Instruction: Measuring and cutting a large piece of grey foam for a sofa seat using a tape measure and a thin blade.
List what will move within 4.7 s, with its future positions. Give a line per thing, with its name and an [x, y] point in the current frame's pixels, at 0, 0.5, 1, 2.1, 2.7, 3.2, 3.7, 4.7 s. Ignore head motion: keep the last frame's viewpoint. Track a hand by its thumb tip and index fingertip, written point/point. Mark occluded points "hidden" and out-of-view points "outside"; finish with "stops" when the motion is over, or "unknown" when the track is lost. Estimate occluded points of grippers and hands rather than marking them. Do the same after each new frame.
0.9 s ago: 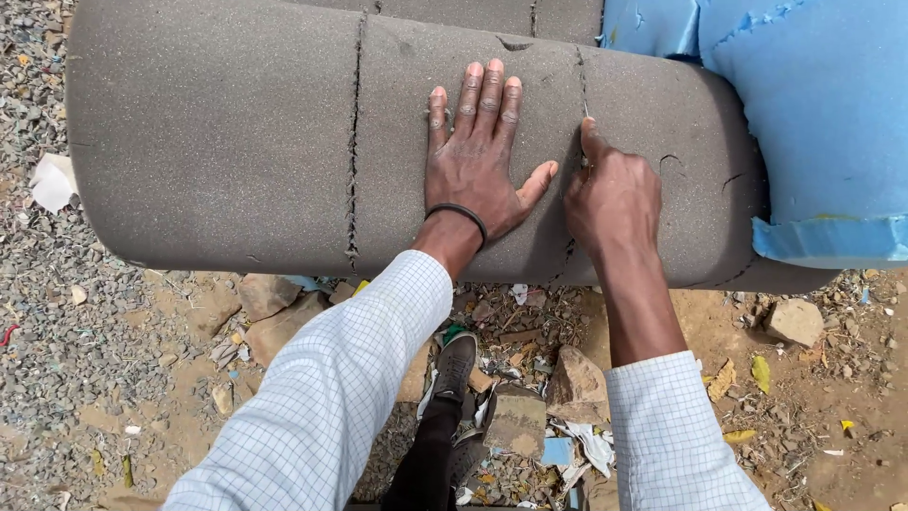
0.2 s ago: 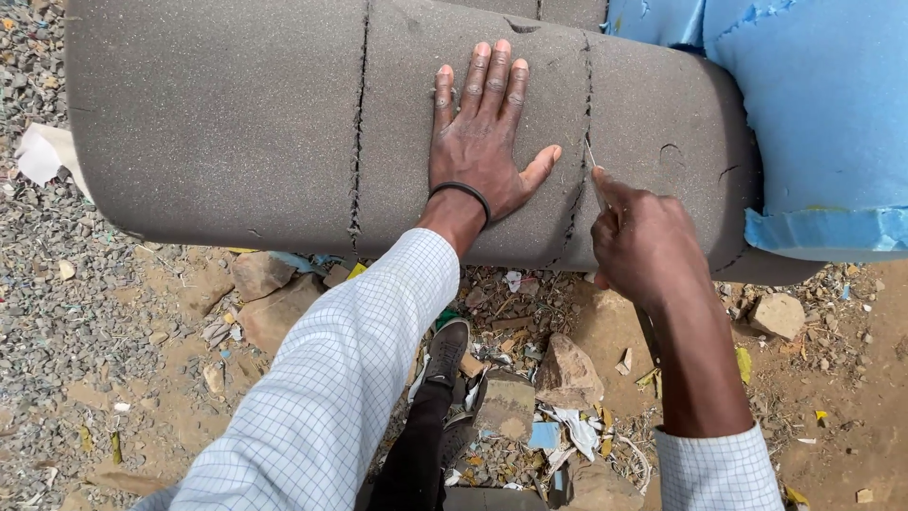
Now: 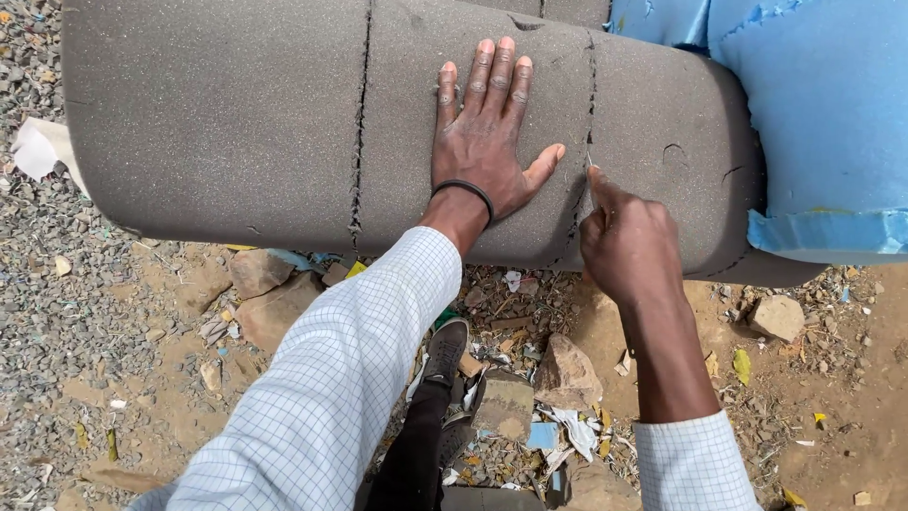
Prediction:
thin metal blade: [590, 165] [586, 196] [578, 235] [556, 274] [547, 272] [544, 270] [535, 282] [525, 283]
right hand: [603, 223]/[598, 179] [603, 264]/[593, 210] [591, 307]/[583, 251] [557, 339]/[564, 291] [541, 324]/[555, 289] [544, 285]/[539, 283] [530, 313]/[544, 302] [522, 307]/[524, 303]

